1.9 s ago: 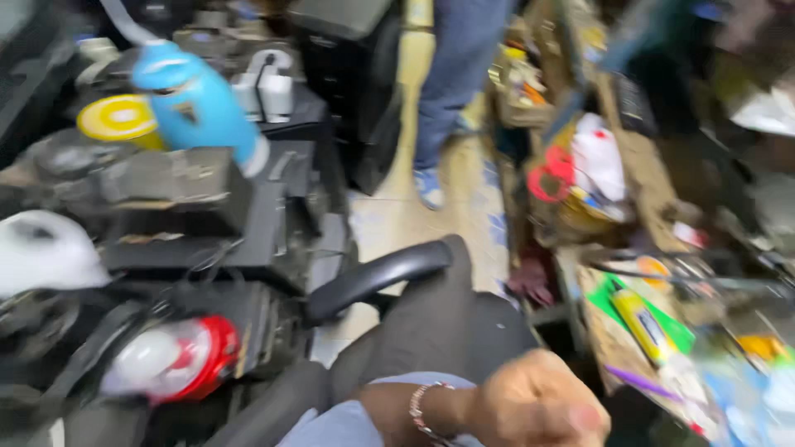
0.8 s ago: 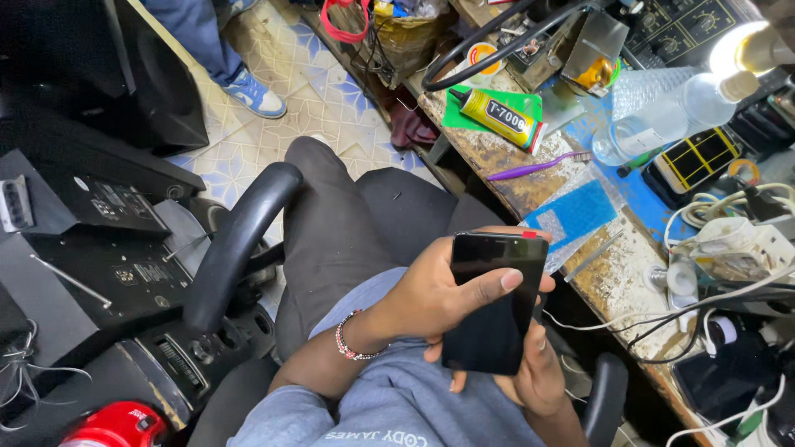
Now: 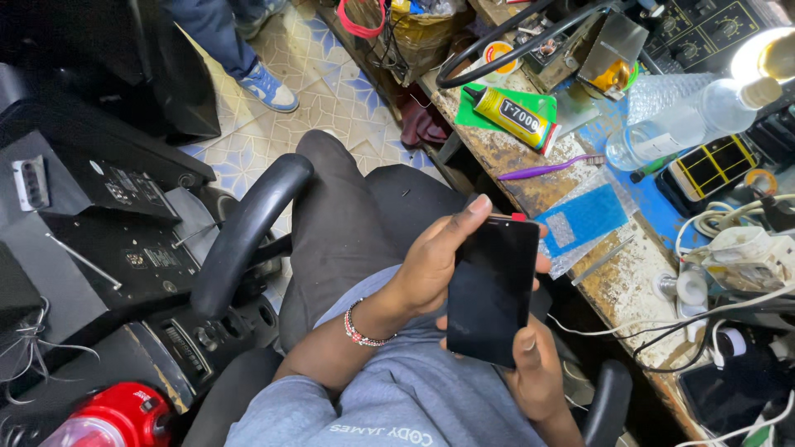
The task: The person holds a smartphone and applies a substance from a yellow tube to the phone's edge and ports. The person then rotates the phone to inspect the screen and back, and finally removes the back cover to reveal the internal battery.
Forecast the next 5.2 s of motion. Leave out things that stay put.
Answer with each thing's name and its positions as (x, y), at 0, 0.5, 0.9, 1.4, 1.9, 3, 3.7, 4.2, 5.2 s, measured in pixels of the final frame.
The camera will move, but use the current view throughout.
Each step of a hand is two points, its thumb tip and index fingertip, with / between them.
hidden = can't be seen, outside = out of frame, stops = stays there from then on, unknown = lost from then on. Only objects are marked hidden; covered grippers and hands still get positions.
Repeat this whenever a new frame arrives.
black smartphone: (492, 292) (494, 295) (494, 282) (469, 251) (462, 239) (432, 253) (442, 254) (442, 257) (451, 258)
yellow T-7000 glue tube: (514, 118) (514, 118) (514, 118) (514, 118) (550, 104) outside outside outside (656, 434)
small black glue tube cap: (470, 91) (470, 91) (470, 91) (470, 91) (518, 63) hidden hidden hidden hidden
left hand: (486, 207)/(541, 243) (512, 231)/(546, 242) (525, 239)/(543, 247) (478, 202)/(498, 204) (467, 183)/(490, 187) (426, 188)/(450, 193) (442, 193)/(463, 197) (446, 200)/(466, 204) (461, 204)/(483, 210)
right hand: (529, 334)/(474, 308) (538, 336)/(490, 298) (527, 333)/(485, 337) (547, 213)/(542, 202) (533, 147)/(557, 104) unknown

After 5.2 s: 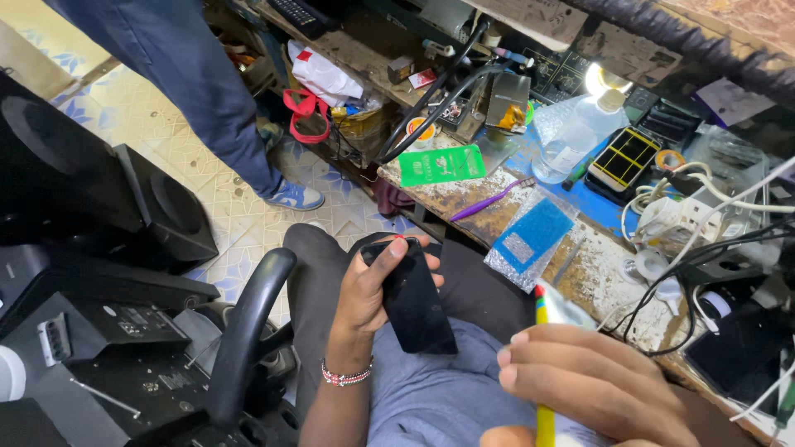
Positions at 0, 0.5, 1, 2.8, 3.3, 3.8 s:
black smartphone: (412, 298) (413, 298) (413, 296) (423, 300) (429, 318) (434, 312)
yellow T-7000 glue tube: (549, 372) (567, 361) (620, 360) hidden (636, 387) (633, 370)
left hand: (404, 252)/(428, 252) (405, 251)/(428, 252) (404, 251)/(406, 251) (449, 311)/(449, 296) (461, 328)/(459, 310) (461, 328)/(460, 308)
right hand: outside/(523, 384) (537, 415)/(545, 377) (597, 390)/(600, 381) unknown

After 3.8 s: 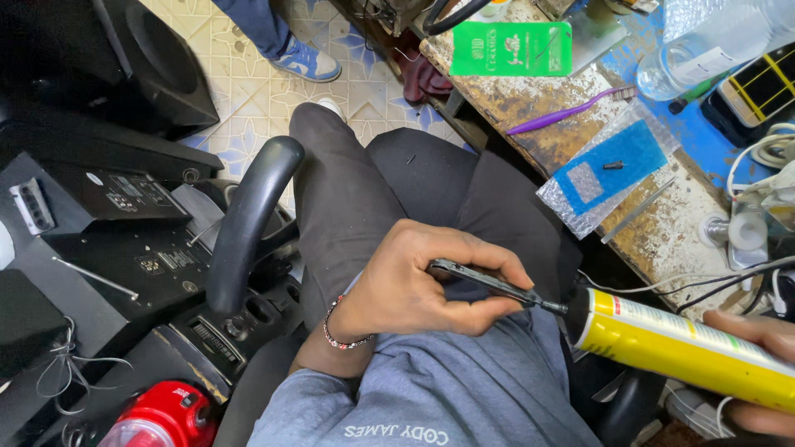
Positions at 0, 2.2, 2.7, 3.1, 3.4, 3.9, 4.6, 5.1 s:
black smartphone: (484, 283) (482, 283) (484, 282) (484, 283) (482, 282) (482, 278) (467, 287) (470, 288)
yellow T-7000 glue tube: (686, 348) hidden hidden hidden (686, 348) (709, 339) (685, 316) (701, 333)

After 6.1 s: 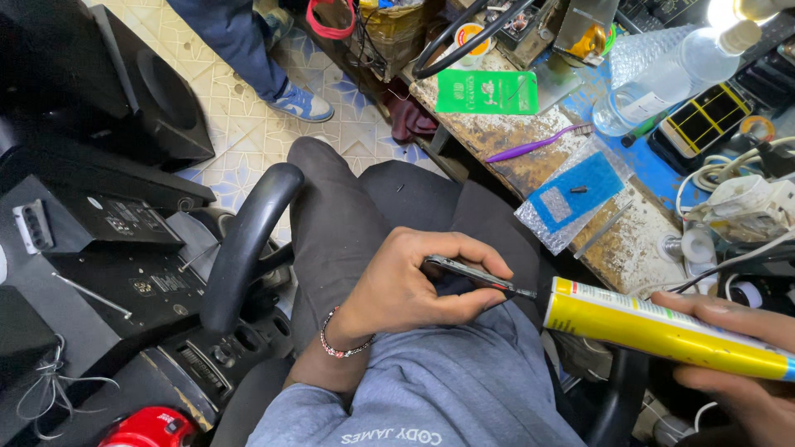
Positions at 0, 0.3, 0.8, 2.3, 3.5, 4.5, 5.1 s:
black smartphone: (467, 276) (467, 275) (468, 276) (468, 274) (469, 278) (465, 278) (452, 267)
yellow T-7000 glue tube: (665, 330) (668, 333) (667, 333) (666, 338) (664, 342) (672, 305) (677, 308)
left hand: (504, 302)/(505, 282) (503, 302)/(504, 282) (504, 302)/(505, 282) (502, 302)/(504, 279) (503, 306)/(505, 284) (501, 305)/(501, 282) (487, 259)/(488, 243)
right hand: (692, 383)/(706, 316) (697, 384)/(710, 319) (695, 384)/(707, 318) (699, 386)/(712, 327) (702, 396)/(716, 328) (727, 330)/(684, 278) (740, 304)/(672, 295)

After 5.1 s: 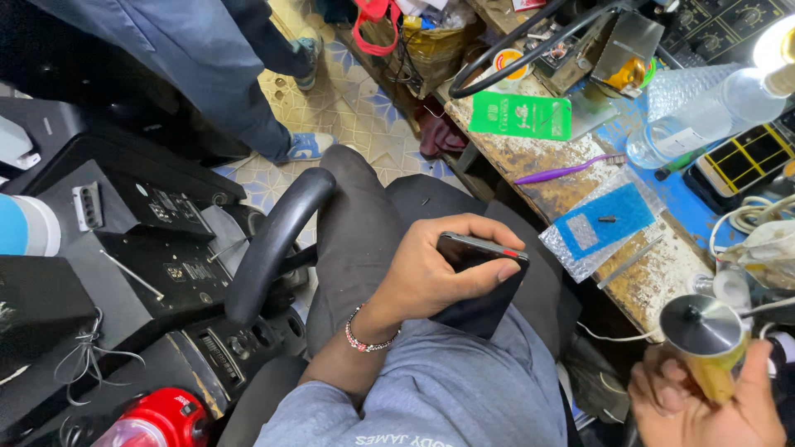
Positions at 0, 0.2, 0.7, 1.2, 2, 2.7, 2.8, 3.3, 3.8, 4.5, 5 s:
black smartphone: (479, 279) (475, 280) (473, 287) (470, 258) (494, 253) (563, 358) (563, 353) (557, 320) (534, 284) (455, 192) (446, 188)
yellow T-7000 glue tube: (708, 348) (772, 368) (617, 343) (559, 324) (572, 311) (681, 316) (680, 308) (638, 249) (694, 252) (552, 319) (578, 296)
left hand: (516, 275)/(517, 260) (510, 267)/(510, 251) (503, 254)/(503, 238) (479, 206)/(478, 196) (498, 225)/(507, 193) (497, 219)/(579, 297) (514, 240)/(572, 300) (562, 340)/(567, 307) (551, 308)/(565, 267) (460, 199)/(450, 196) (455, 198)/(453, 184)
right hand: (777, 350)/(704, 333) (779, 424)/(756, 360) (543, 349)/(574, 335) (509, 332)/(510, 305) (532, 314)/(533, 296) (633, 352)/(613, 324) (625, 345)/(615, 311) (600, 288)/(593, 272) (639, 266)/(624, 248) (529, 347)/(527, 315) (573, 339)/(565, 292)

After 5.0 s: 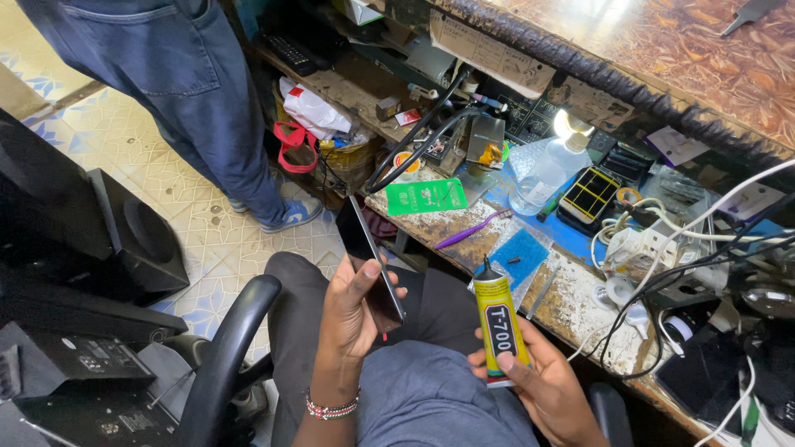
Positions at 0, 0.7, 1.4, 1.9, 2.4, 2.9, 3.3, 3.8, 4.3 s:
black smartphone: (370, 264) (360, 263) (349, 263) stops
yellow T-7000 glue tube: (498, 327) (560, 341) (522, 352) (518, 352) (516, 350) stops
left hand: (378, 270)/(376, 260) (383, 272)/(364, 258) (382, 273)/(344, 243) (382, 275)/(344, 247) (378, 273)/(341, 244) (379, 272)/(335, 241) stops
right hand: (503, 362)/(490, 327) (575, 373)/(572, 328) (531, 379)/(541, 334) (526, 377)/(533, 330) (523, 377)/(530, 331) (526, 375)/(535, 334) (527, 378)/(536, 336) (525, 376)/(534, 336) (518, 375)/(525, 336)

